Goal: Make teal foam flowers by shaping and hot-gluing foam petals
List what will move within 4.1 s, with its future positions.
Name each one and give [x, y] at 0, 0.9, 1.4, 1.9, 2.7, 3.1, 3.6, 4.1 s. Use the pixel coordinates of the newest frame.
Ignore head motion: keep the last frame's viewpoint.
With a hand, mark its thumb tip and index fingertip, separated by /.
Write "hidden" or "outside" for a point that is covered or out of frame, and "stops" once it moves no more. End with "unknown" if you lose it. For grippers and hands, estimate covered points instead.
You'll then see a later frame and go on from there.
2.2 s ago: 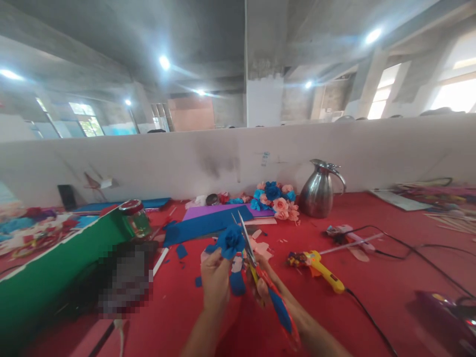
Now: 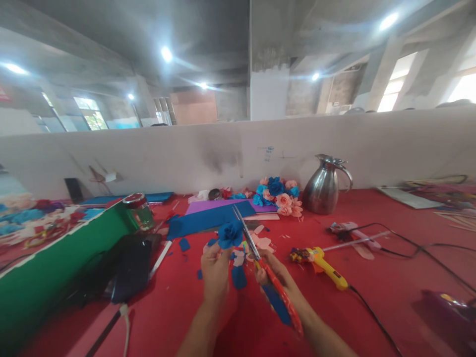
teal foam flower: [230, 234] [221, 236] [230, 238] [241, 241] [258, 240] [258, 243] stops
scissors with yellow and red handles: [260, 262] [259, 259] [249, 213] [255, 214] stops
left hand: [233, 243]/[233, 241] [222, 242]/[225, 241] unknown
right hand: [256, 272]/[251, 261] [251, 267]/[251, 260] [250, 218]/[246, 212] [245, 253]/[243, 248] [264, 253]/[255, 255] [264, 254]/[256, 256] [262, 255]/[259, 257] [266, 257]/[257, 256]

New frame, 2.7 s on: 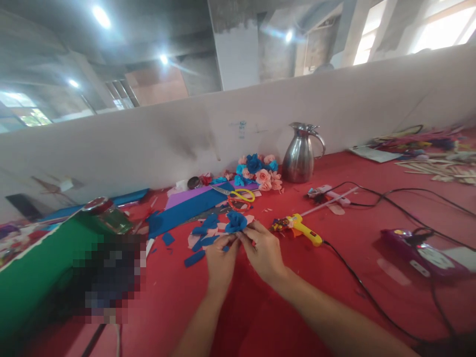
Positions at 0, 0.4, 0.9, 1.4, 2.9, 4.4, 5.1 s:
teal foam flower: [236, 222] [235, 225] [236, 226] [235, 228] [206, 218] [222, 215] [226, 215]
yellow hot glue gun: [298, 226] [298, 226] [298, 226] [298, 226] [298, 226] [261, 221] [261, 222]
left hand: [238, 240]/[242, 238] [235, 239]/[239, 242] [239, 240]/[244, 239] [242, 241]/[244, 242] [217, 228]/[215, 225] [226, 232]/[224, 232] [228, 232]/[228, 233]
right hand: [241, 234]/[234, 237] [241, 235]/[233, 238] [238, 236]/[236, 239] [244, 237]/[235, 238] [301, 236]/[303, 228] [256, 231]/[258, 229] [257, 233]/[259, 231]

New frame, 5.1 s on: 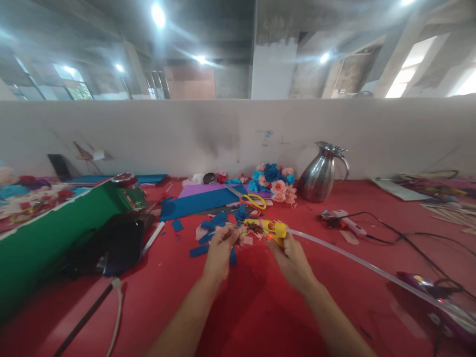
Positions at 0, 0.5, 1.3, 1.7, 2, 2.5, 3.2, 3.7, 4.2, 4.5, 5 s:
yellow hot glue gun: [274, 230] [275, 229] [277, 228] [277, 229] [275, 230] [276, 230] [277, 229] [296, 225] [318, 239] stops
right hand: [269, 239]/[270, 237] [271, 238]/[272, 236] [272, 237]/[274, 237] [271, 237]/[273, 238] [270, 239]/[270, 236] [270, 238]/[271, 237] [272, 236]/[272, 236] [291, 229]/[293, 235] [263, 222]/[259, 223] [249, 223]/[248, 226] [253, 223]/[252, 225]

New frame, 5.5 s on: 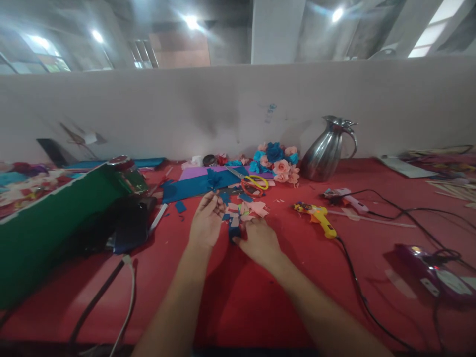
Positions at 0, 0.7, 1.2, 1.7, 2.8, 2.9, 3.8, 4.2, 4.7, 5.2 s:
teal foam flower: [214, 181] [228, 189] [247, 197] [251, 199] [237, 200] [236, 200] [242, 204] [247, 209] [246, 200] [242, 201]
teal foam petal piece: [234, 232] [245, 214] [254, 208] [256, 208] hidden hidden hidden hidden hidden hidden
left hand: [219, 199]/[214, 196] [230, 204]/[227, 203] [244, 210]/[242, 211] [246, 212]/[247, 215] [236, 210]/[228, 219] [236, 211]/[228, 220] [242, 216]/[238, 209] [242, 218]/[237, 206] [244, 213]/[240, 209] [243, 213]/[241, 210]
right hand: [238, 238]/[241, 232] [247, 216]/[245, 215] [254, 209]/[249, 208] [256, 209]/[251, 209] [246, 211]/[246, 211] [241, 214]/[241, 212] [244, 215]/[241, 217] [244, 217]/[243, 219] [246, 212]/[243, 213] [246, 213]/[243, 214]

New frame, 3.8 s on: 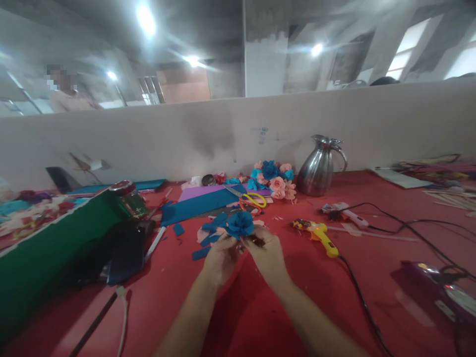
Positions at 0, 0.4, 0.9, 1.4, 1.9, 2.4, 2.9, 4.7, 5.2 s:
teal foam flower: [240, 225] [245, 231] [244, 221] [239, 222] [241, 221] [240, 222] [241, 222] [242, 238] [235, 228]
right hand: [242, 237]/[239, 239] [243, 239]/[241, 241] [244, 234]/[241, 235] [244, 235]/[242, 236] [244, 235]/[241, 236] [244, 237]/[241, 239] [243, 237]/[241, 240] [253, 226]/[252, 239] [255, 223]/[252, 234]

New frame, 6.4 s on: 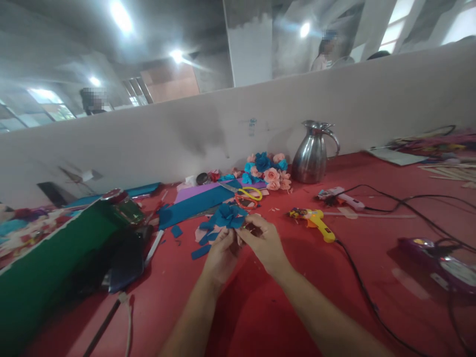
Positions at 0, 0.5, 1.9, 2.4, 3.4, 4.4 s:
teal foam flower: [229, 217] [234, 220] [233, 229] [228, 225] [222, 224] [230, 229]
left hand: [236, 230]/[235, 242] [241, 231]/[242, 231] [240, 234]/[239, 237] [238, 229]/[239, 229] [235, 228]/[235, 228] [237, 228]/[239, 230]
right hand: [239, 230]/[239, 234] [240, 230]/[241, 236] [244, 220]/[241, 229] [254, 210]/[242, 223] [243, 222]/[240, 223] [245, 224]/[247, 231]

